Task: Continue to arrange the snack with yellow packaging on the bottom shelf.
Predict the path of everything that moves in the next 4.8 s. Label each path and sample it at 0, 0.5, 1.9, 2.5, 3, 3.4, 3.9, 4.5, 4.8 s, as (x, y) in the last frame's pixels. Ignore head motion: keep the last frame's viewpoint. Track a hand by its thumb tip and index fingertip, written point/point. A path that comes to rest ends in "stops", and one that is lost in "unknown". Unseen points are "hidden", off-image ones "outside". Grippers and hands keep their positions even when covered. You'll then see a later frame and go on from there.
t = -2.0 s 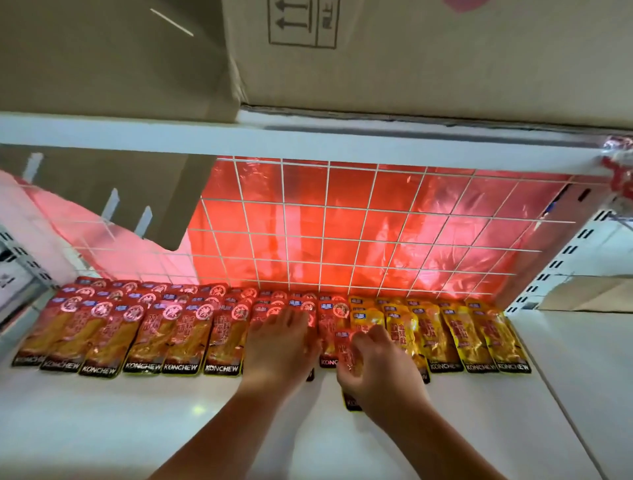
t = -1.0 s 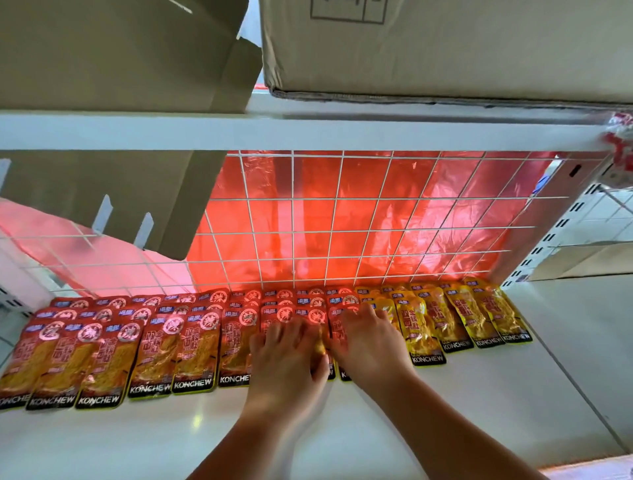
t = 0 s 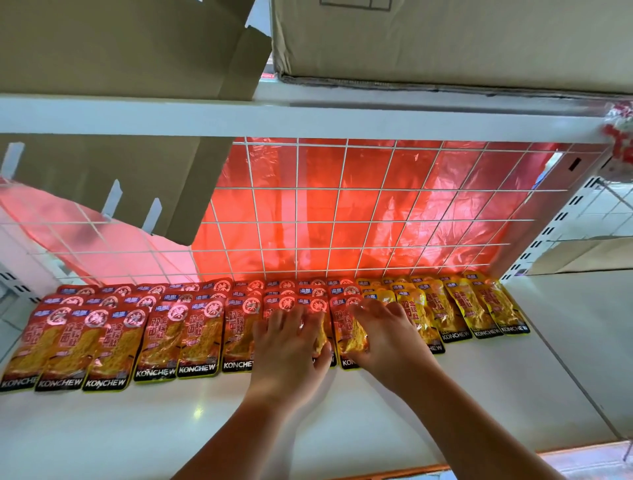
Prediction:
left hand: (326, 345)/(317, 317) (378, 295)/(368, 258) outside outside outside outside outside outside outside
right hand: (343, 348)/(347, 298) (386, 290)/(389, 250) unknown

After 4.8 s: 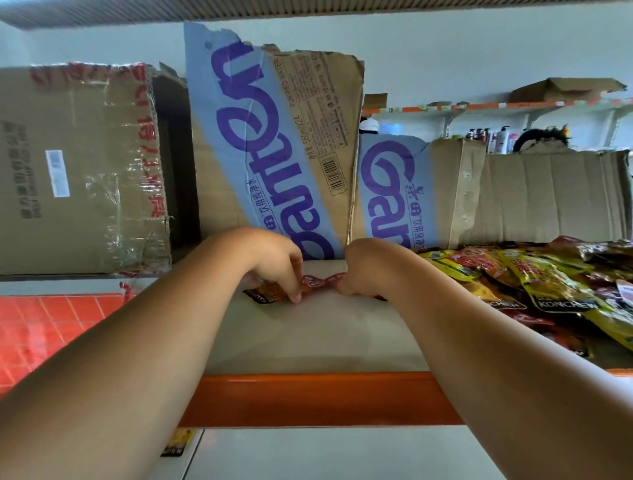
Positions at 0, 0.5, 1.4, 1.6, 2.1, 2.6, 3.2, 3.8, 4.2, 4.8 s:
red snack packet: (287, 290) (207, 296) outside outside outside outside outside outside outside outside
red snack packet: (341, 283) (340, 300) outside outside outside outside outside outside outside outside
left hand: (301, 300)/(300, 279) (233, 308)/(236, 285) outside outside outside outside outside outside outside outside
right hand: (333, 286)/(348, 265) (332, 299)/(343, 284) outside outside outside outside outside outside outside outside

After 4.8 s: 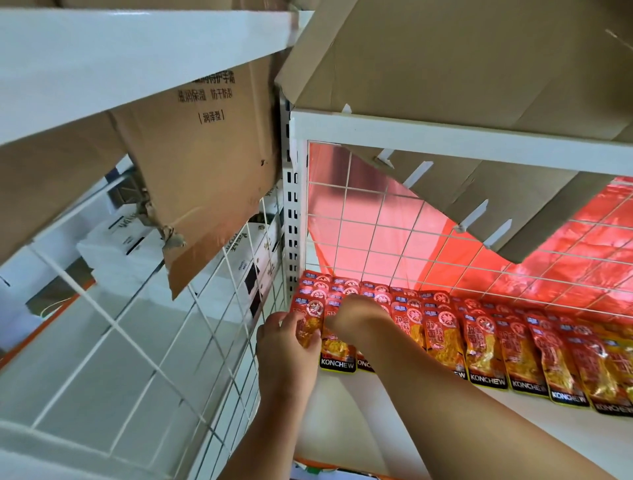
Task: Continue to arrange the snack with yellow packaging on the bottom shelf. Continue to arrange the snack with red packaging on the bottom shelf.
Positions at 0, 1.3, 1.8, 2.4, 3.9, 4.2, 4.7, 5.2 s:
red snack packet: (307, 320) (306, 328) (333, 361) hidden hidden hidden hidden hidden
red snack packet: (336, 338) (338, 343) (361, 369) hidden hidden hidden hidden hidden
left hand: (315, 333)/(300, 318) (315, 322)/(296, 306) (459, 312)/(430, 277) unknown
right hand: (331, 321)/(343, 328) (344, 312)/(357, 305) (496, 308)/(506, 266) unknown

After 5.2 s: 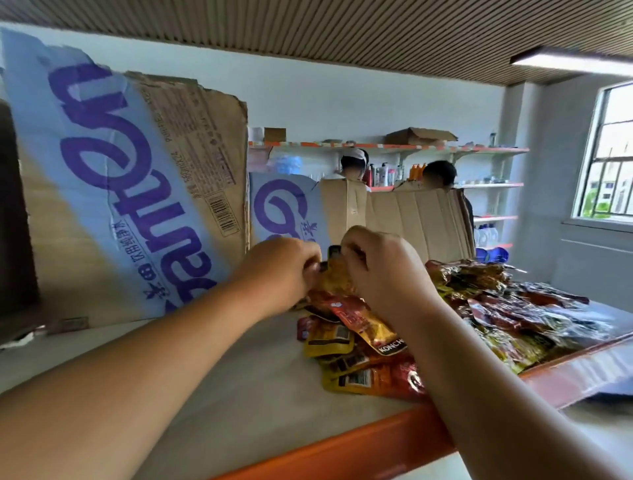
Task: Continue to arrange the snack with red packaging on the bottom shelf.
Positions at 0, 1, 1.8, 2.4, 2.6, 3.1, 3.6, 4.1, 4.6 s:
yellow snack packet: (315, 289) (273, 327) (276, 275) (33, 285) outside hidden hidden outside outside
yellow snack packet: (339, 272) (344, 309) (345, 260) (25, 296) hidden hidden outside outside outside
left hand: (316, 263)/(314, 271) (289, 340)/(297, 311) (276, 288)/(277, 269) (31, 338)/(21, 291) outside unknown
right hand: (349, 244)/(347, 254) (363, 311)/(344, 305) (338, 273)/(343, 259) (170, 301)/(163, 260) outside unknown

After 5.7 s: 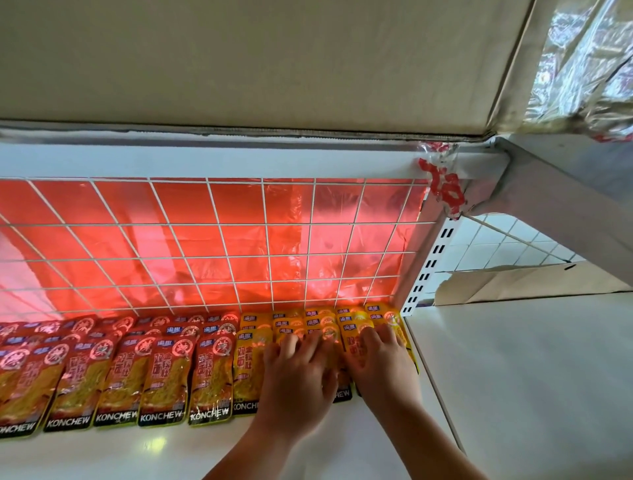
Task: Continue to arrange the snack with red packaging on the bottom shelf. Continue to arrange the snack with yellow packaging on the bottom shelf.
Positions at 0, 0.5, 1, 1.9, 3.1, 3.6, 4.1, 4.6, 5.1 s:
yellow snack packet: (357, 346) (357, 349) (358, 350) (371, 448) hidden hidden hidden hidden hidden
left hand: (335, 371)/(330, 342) (336, 373)/(332, 343) (338, 374)/(334, 343) (560, 277)/(576, 172) outside outside outside outside outside
right hand: (339, 349)/(361, 342) (344, 358)/(359, 344) (346, 362)/(359, 346) (632, 166)/(622, 118) outside outside outside outside outside

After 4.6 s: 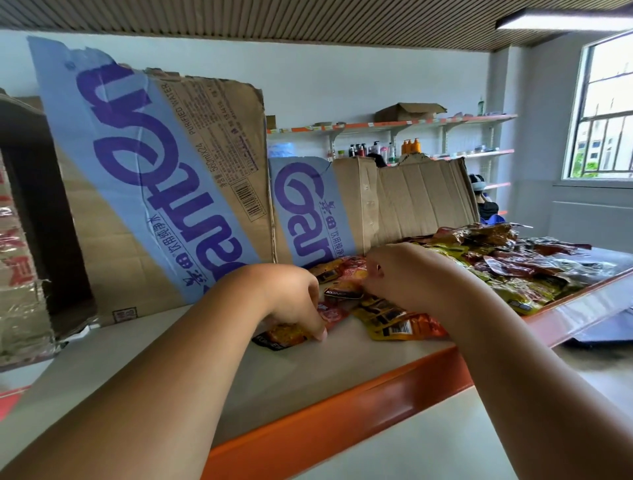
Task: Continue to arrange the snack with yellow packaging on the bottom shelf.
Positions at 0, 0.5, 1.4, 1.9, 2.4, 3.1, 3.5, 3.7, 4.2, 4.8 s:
red snack packet: (297, 330) (275, 335) outside hidden hidden outside outside outside outside outside
red snack packet: (364, 280) (361, 300) outside hidden outside outside outside outside outside outside
left hand: (329, 337)/(314, 312) (296, 348)/(293, 318) outside unknown
right hand: (364, 276)/(374, 279) (364, 303)/(374, 292) outside unknown

